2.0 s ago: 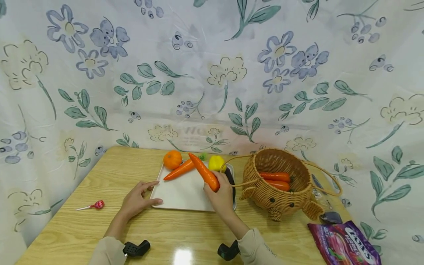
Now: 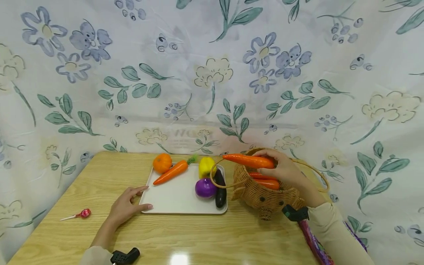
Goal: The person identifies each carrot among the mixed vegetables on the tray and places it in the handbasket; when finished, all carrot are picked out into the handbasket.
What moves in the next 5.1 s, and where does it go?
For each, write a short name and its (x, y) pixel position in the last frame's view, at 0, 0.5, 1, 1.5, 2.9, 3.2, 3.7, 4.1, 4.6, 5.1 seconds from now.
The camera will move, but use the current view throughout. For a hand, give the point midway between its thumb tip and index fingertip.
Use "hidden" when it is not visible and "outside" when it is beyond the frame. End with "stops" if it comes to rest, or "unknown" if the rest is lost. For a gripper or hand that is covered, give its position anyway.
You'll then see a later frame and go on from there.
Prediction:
orange carrot: (250, 160) (266, 159) (267, 159) (261, 161) (259, 165) (258, 166) (259, 168) stops
right hand: (251, 163) (268, 162) (269, 162) (262, 162) (257, 167) (257, 168) (256, 168) (253, 160) (243, 154) (207, 164)

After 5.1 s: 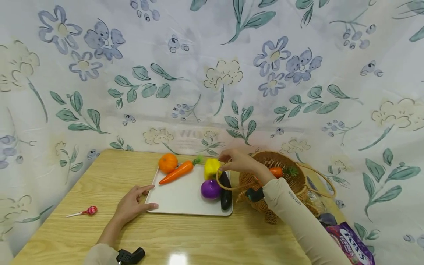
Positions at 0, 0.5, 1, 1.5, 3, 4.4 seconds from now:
orange carrot: (178, 172) (178, 172) (178, 172) (176, 176) (172, 171) (203, 163)
right hand: (214, 166) (191, 167) (181, 169) (179, 174) (172, 172) (205, 164)

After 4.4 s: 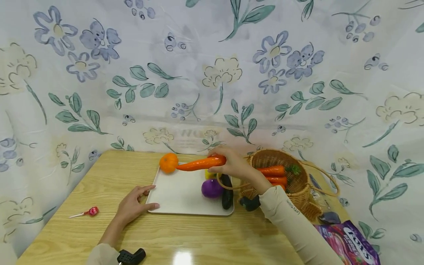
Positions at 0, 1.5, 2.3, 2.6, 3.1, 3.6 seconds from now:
orange carrot: (202, 163) (268, 165) (275, 168) (272, 168) (269, 170) (268, 171)
right hand: (203, 165) (267, 167) (278, 167) (273, 167) (269, 170) (267, 173)

